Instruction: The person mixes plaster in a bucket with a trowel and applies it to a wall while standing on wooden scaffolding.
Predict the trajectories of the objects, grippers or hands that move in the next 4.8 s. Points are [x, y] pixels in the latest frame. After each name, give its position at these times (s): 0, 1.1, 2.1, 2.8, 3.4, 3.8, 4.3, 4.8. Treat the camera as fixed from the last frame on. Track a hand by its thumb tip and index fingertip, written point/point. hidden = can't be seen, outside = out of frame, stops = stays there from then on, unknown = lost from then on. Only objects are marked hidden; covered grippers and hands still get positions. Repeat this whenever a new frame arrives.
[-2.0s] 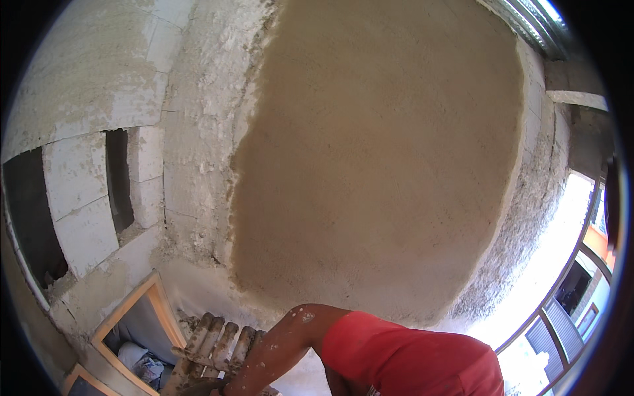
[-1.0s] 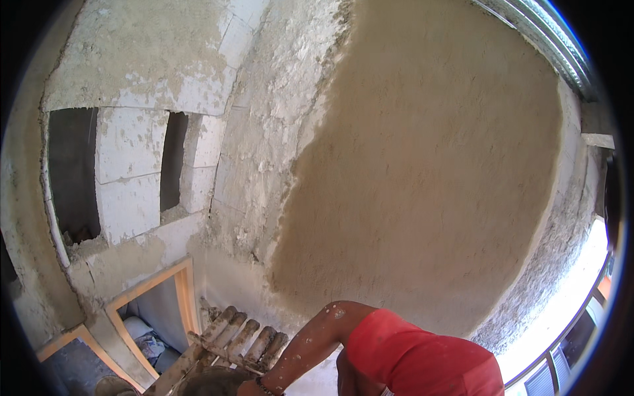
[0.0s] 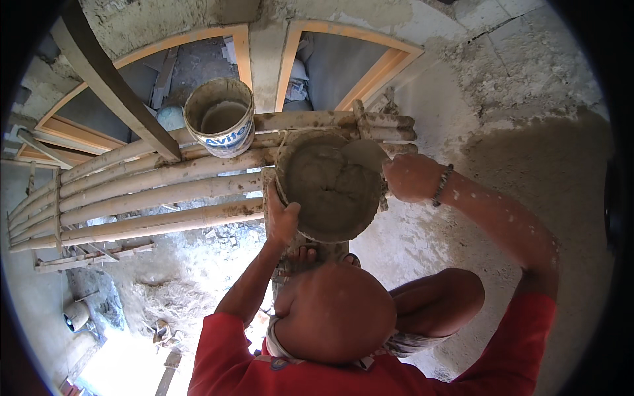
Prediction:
white Avitex paint bucket: [220, 118] [220, 118] [220, 118] [231, 116] [222, 106] [254, 104] [279, 141] [280, 133]
wooden-handled trowel: [367, 155] [398, 185] [343, 180] [342, 190] [351, 184] [380, 177] [383, 193] [383, 195]
left hand: [293, 206]/[277, 177] [290, 207]/[280, 178] [291, 201]/[280, 175] [228, 123]/[218, 128] [193, 118]/[190, 97] [214, 80]/[251, 40] [319, 118]/[338, 99] [339, 136]/[352, 114]
right hand: [394, 184]/[397, 186] [424, 222]/[421, 210] [367, 194]/[367, 187] [371, 216]/[374, 210] [371, 203]/[374, 202] [412, 215]/[414, 197] [412, 235]/[414, 213] [412, 239]/[413, 217]

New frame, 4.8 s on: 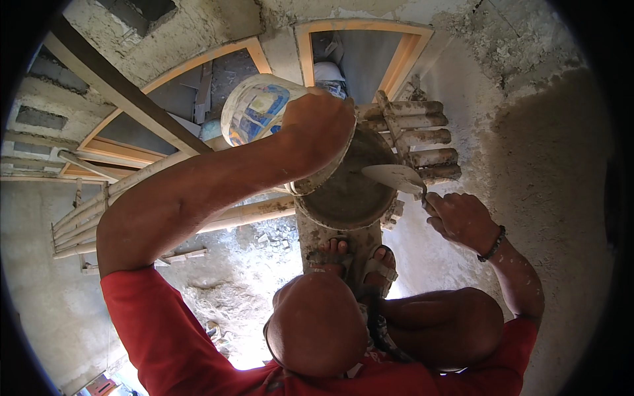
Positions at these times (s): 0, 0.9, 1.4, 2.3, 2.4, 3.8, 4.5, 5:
dark plaster bucket: [353, 186] [353, 186] [353, 186] [345, 177] stops
white Avitex paint bucket: [282, 129] [235, 118] [245, 127] [240, 126] stops
wooden-handled trowel: [398, 178] [366, 175] [352, 169] [373, 154] [373, 154] [351, 169] [354, 175] [343, 189]
left hand: [332, 122]/[345, 99] [206, 122]/[203, 102] [222, 139]/[214, 124] [312, 191]/[300, 178] [311, 191]/[299, 178] [308, 184]/[302, 175] stops
right hand: [433, 223]/[433, 198] [400, 190]/[403, 184] [379, 183]/[386, 183] [396, 179]/[396, 175] [395, 184]/[396, 180] [375, 196]/[374, 189] [394, 187]/[395, 185] [379, 207]/[382, 204]

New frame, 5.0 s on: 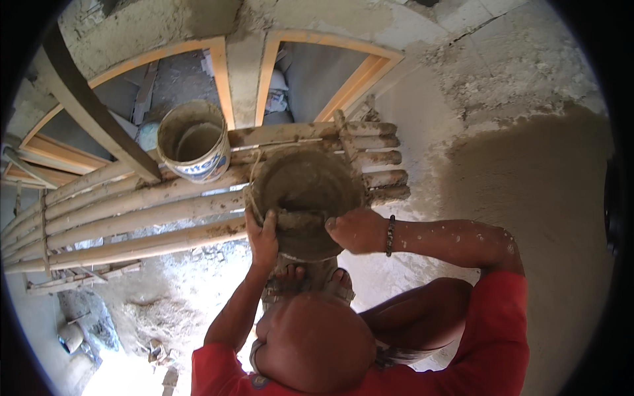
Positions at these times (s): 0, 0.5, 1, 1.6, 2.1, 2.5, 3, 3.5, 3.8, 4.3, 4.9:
wooden-handled trowel: [305, 218] [320, 208] [310, 195] [332, 178] [338, 215] [324, 222] [336, 185] [313, 203] [332, 219] [316, 208] [326, 172]
left hand: [270, 213]/[257, 200] [277, 196]/[271, 174] [278, 194]/[269, 174] [281, 198]/[269, 175] [280, 199]/[271, 180] [277, 198]/[270, 183] [277, 197]/[269, 183] [275, 195]/[267, 183] [270, 197]/[261, 184] [275, 196]/[268, 182] [277, 204]/[262, 183]
right hand: [343, 236]/[346, 233] [378, 221]/[376, 215] [343, 206]/[347, 202] [351, 178]/[351, 172] [359, 232]/[363, 228] [334, 242]/[333, 239] [364, 220]/[357, 202] [351, 233]/[347, 224] [362, 234]/[359, 227] [344, 233]/[346, 227] [346, 196]/[343, 192]

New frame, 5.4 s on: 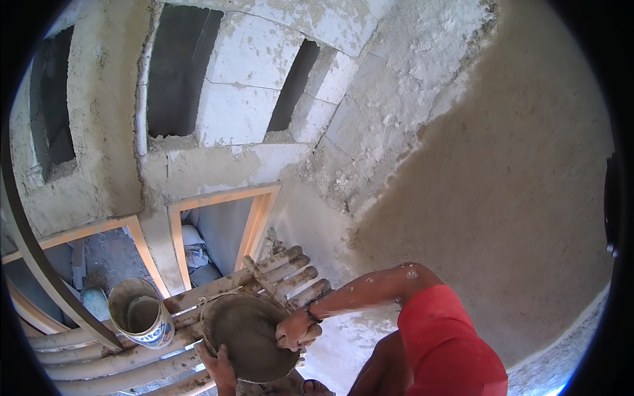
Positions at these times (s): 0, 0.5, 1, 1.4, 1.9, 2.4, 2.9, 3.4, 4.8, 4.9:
wooden-handled trowel: [275, 336] [285, 341] [259, 343] [265, 354] [248, 333] [237, 308] [268, 328] [267, 350] [254, 307] [243, 313]
left hand: [224, 349]/[209, 337] [223, 344]/[208, 337] [224, 344]/[212, 336] [215, 347]/[200, 337] [219, 347]/[203, 334] [220, 351]/[207, 339] [223, 346]/[213, 338] [222, 344]/[213, 336] [184, 313]/[212, 309] [181, 313]/[210, 307]
right hand: [296, 353]/[293, 350] [301, 353]/[290, 344] [294, 353]/[282, 345] [293, 359]/[291, 354] [275, 340]/[273, 337] [260, 313]/[257, 308] [295, 327]/[293, 325] [283, 360]/[277, 357] [284, 333]/[276, 321] [276, 338]/[267, 327]

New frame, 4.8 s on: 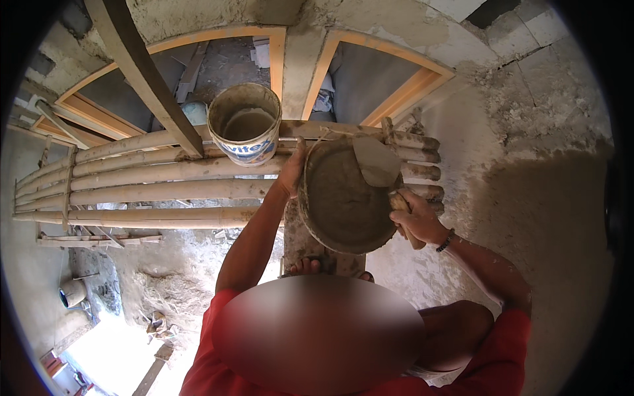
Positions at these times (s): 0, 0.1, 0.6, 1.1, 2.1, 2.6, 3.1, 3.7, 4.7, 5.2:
dark plaster bucket: [350, 195] [350, 195] [350, 194] [349, 195] [343, 198] [338, 198] [364, 188] [399, 159] [405, 165] [406, 161]
wooden-handled trowel: [380, 168] [365, 168] [375, 182] [356, 209] [426, 160] [406, 168] [431, 156] [451, 146] [446, 160] [417, 179]
left hand: [299, 138]/[331, 147] [295, 136]/[330, 145] [304, 156]/[311, 144] [314, 203]/[303, 188] [309, 205]/[307, 196] [290, 213]/[293, 202] [319, 190]/[320, 172] [370, 154]/[371, 144] [381, 159]/[380, 146] [386, 158]/[386, 149]
right hand: [392, 215]/[390, 197] [382, 214]/[379, 197] [409, 217]/[405, 202] [391, 234]/[391, 229] [427, 208]/[428, 192] [396, 210]/[397, 201] [417, 191]/[421, 184] [440, 169]/[440, 165] [459, 199]/[463, 186] [426, 193]/[424, 197]

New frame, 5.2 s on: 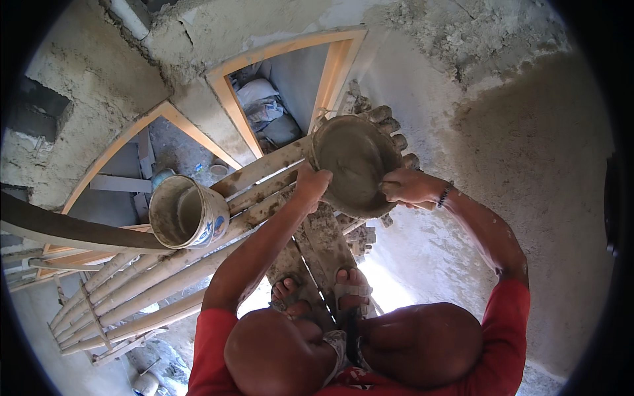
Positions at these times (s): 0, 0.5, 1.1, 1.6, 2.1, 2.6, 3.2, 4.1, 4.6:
dark plaster bucket: [355, 165] [354, 165] [339, 162] [324, 159] [357, 157] [361, 158] [344, 157] [358, 168] [357, 168]
wooden-handled trowel: [374, 180] [365, 171] [362, 171] hidden hidden hidden hidden [363, 173] [407, 148]
left hand: [330, 176]/[328, 162] [324, 177]/[322, 163] [305, 174]/[304, 165] [292, 168]/[290, 162] [380, 170]/[376, 162] [393, 173]/[389, 164] [353, 168]/[350, 157] [328, 183]/[322, 160] [327, 183]/[321, 159]
right hand: [389, 193]/[391, 194] [395, 197]/[393, 191] [377, 191]/[381, 189] [378, 154]/[379, 154] [381, 202]/[384, 195] [369, 160]/[373, 157] [360, 178]/[362, 177] [395, 202]/[390, 189] [443, 167]/[439, 154]

